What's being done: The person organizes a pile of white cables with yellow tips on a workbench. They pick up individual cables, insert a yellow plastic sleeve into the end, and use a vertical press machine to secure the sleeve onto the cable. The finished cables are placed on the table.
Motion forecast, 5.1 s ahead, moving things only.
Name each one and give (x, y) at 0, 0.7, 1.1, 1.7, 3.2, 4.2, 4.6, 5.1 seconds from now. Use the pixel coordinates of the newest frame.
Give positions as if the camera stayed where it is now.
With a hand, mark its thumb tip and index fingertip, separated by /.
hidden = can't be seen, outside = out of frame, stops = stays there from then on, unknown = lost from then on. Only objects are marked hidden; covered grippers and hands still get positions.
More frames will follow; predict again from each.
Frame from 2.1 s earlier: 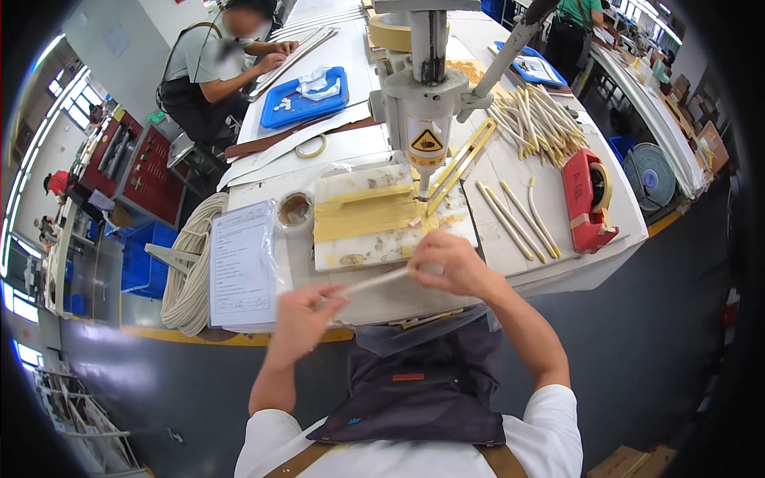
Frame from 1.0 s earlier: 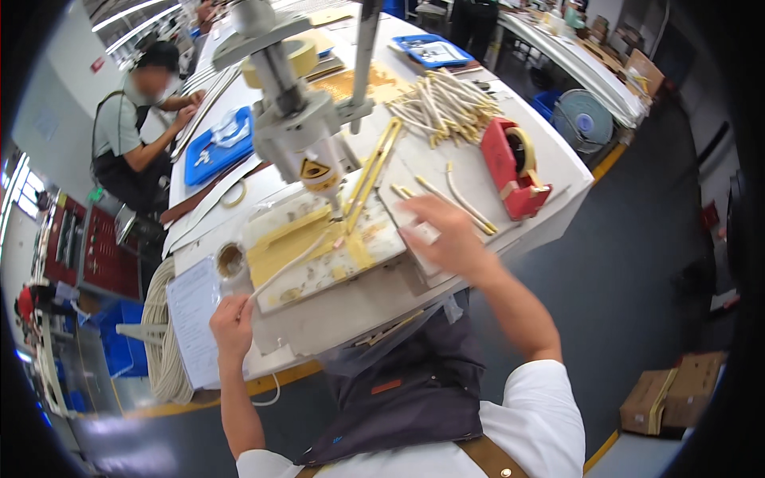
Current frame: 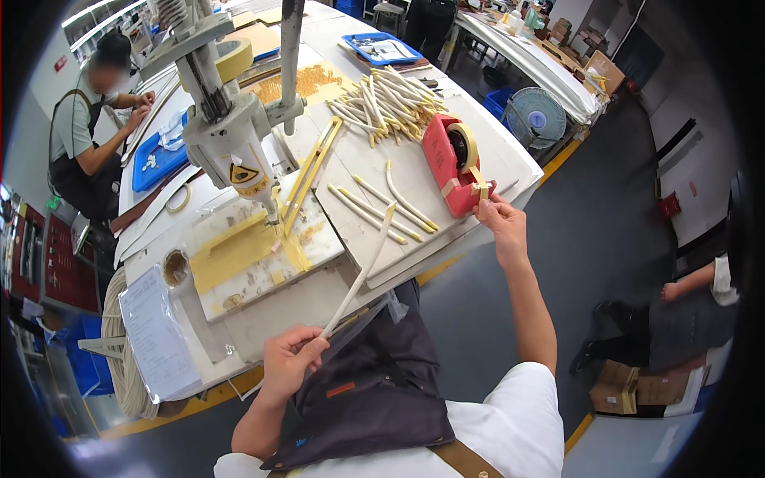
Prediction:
long white cord: (344, 306) (354, 325) (358, 322) (363, 340) (362, 338) (283, 275) (274, 247) (276, 245)
small piece of yellow tape: (483, 192) (345, 342) (348, 333) (352, 350) (353, 347) (273, 290) (278, 244) (279, 241)
left hand: (321, 341)/(326, 336) (341, 344)/(341, 330) (340, 344)/(340, 331) (358, 356)/(344, 350) (340, 351)/(351, 368) (269, 300)/(264, 285) (263, 269)/(258, 259) (263, 272)/(262, 264)
right hand: (485, 203)/(478, 211) (351, 347)/(363, 344) (354, 337)/(366, 337) (368, 342)/(362, 332) (357, 346)/(352, 336) (312, 201)/(315, 211) (307, 182)/(312, 185) (302, 182)/(311, 171)

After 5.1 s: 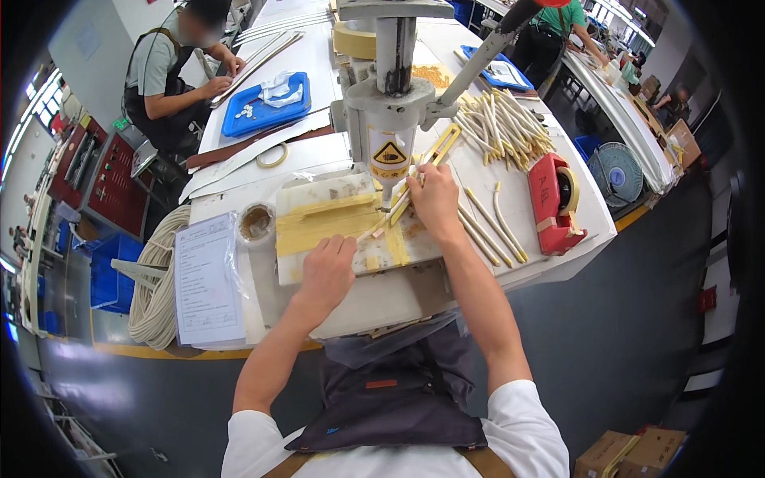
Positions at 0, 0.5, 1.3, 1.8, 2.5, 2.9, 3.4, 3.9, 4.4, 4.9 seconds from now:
long white cord: (371, 231) (375, 227) (381, 226) (379, 225) (373, 228) (342, 284) (343, 291) (366, 306) (325, 281) (312, 257)
short white cable with yellow tips: hidden hidden hidden hidden hidden (422, 177) (415, 194) (456, 230) stops
press lever with red knob: (488, 50) (488, 50) (488, 50) (478, 53) (488, 132) (483, 53) stops
left hand: (351, 253)/(353, 245) (344, 261)/(355, 241) (357, 255)/(365, 239) (357, 250)/(367, 235) (359, 247)/(367, 235) (341, 292)/(345, 285) (341, 301)/(338, 291) (357, 317)/(358, 305) (290, 301)/(287, 295) (275, 274)/(273, 270)
right hand: (411, 178)/(422, 169) (410, 188)/(416, 169) (411, 187)/(414, 168) outside (603, 144)/(572, 162) (469, 133)/(481, 100) (411, 216)/(406, 212) (472, 270)/(470, 260) (392, 265)/(392, 257) (385, 250)/(384, 244)

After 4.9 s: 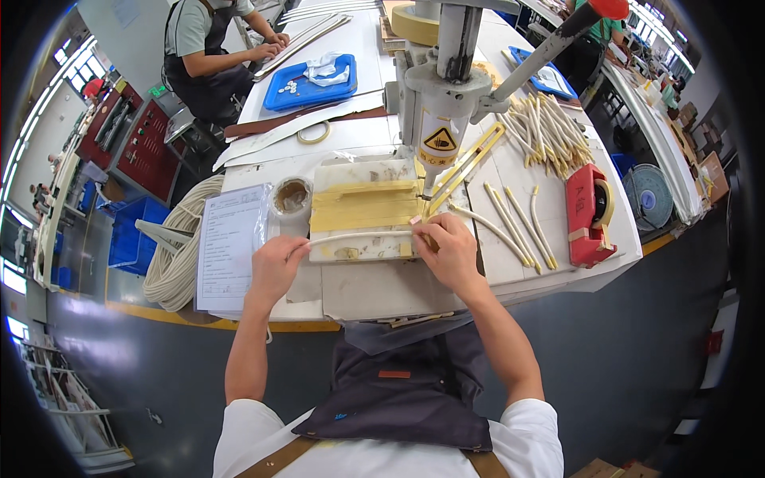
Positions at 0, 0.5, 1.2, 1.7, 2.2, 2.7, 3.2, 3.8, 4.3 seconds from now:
long white cord: (347, 235) (341, 234) (438, 318) (449, 300) (457, 310) (457, 317) (462, 340) (476, 350) (484, 360)
small piece of yellow tape: hidden hidden hidden (600, 249) (465, 332) (445, 324) (449, 342) (469, 354) (476, 363)
left hand: (306, 249)/(304, 244) (300, 246)/(300, 242) (395, 329)/(398, 326) (417, 316)/(421, 310) (435, 324)/(440, 315) (433, 331)/(438, 319) (446, 336)/(447, 336) (462, 366)/(463, 361) (468, 368)/(464, 374)
right hand: (421, 238)/(421, 232) (463, 249)/(475, 214) (615, 235)/(602, 234) (600, 260)/(593, 260) (469, 337)/(475, 341) (448, 330)/(456, 335) (453, 348)/(462, 341) (480, 338)/(475, 337) (472, 337)/(493, 287)

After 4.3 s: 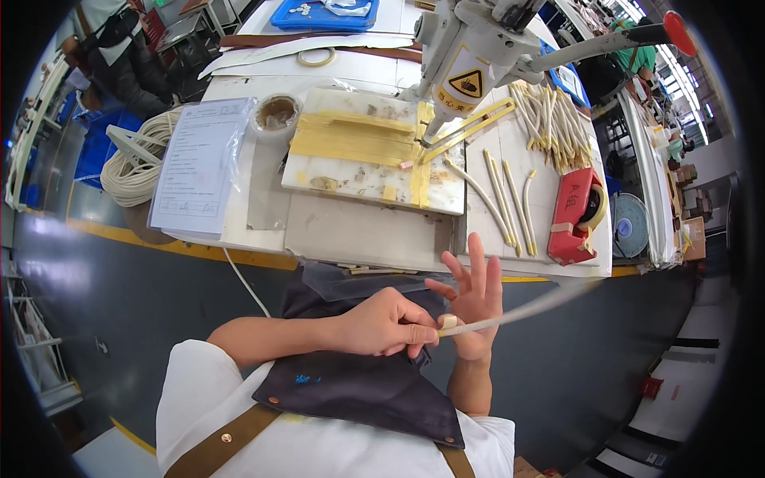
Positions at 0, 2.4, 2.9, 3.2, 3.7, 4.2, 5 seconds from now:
long white cord: (452, 331) (396, 173) (400, 164) (401, 165) (402, 165) (404, 164) (397, 163)
press lever with red knob: (596, 45) (596, 45) (596, 45) (596, 45) (596, 45) (596, 45) (601, 89)
small piece of yellow tape: (443, 332) (390, 176) (410, 159) (413, 159) (416, 159) (417, 157) hidden
left hand: (435, 336)/(428, 342) (369, 194)/(369, 187) (373, 182)/(375, 175) (367, 187)/(380, 174) (370, 183)/(384, 171) (374, 182)/(387, 171) (380, 178)/(390, 169)
right hand: (445, 303)/(477, 254) (461, 141)/(461, 139) (455, 141)/(459, 137) (457, 139)/(463, 138) (455, 138)/(462, 142) (454, 140)/(463, 136) (715, 137)/(688, 135)

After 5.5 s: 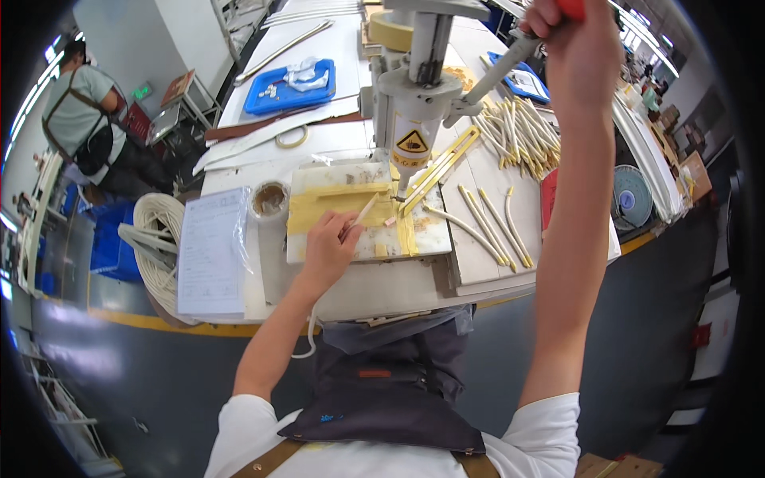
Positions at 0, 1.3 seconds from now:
long white cord: (361, 215) (354, 241)
short white cable with yellow tips: (435, 168) (491, 209)
left hand: (359, 228)/(356, 217) (367, 250)/(368, 238)
right hand: outside (493, 248)/(499, 232)

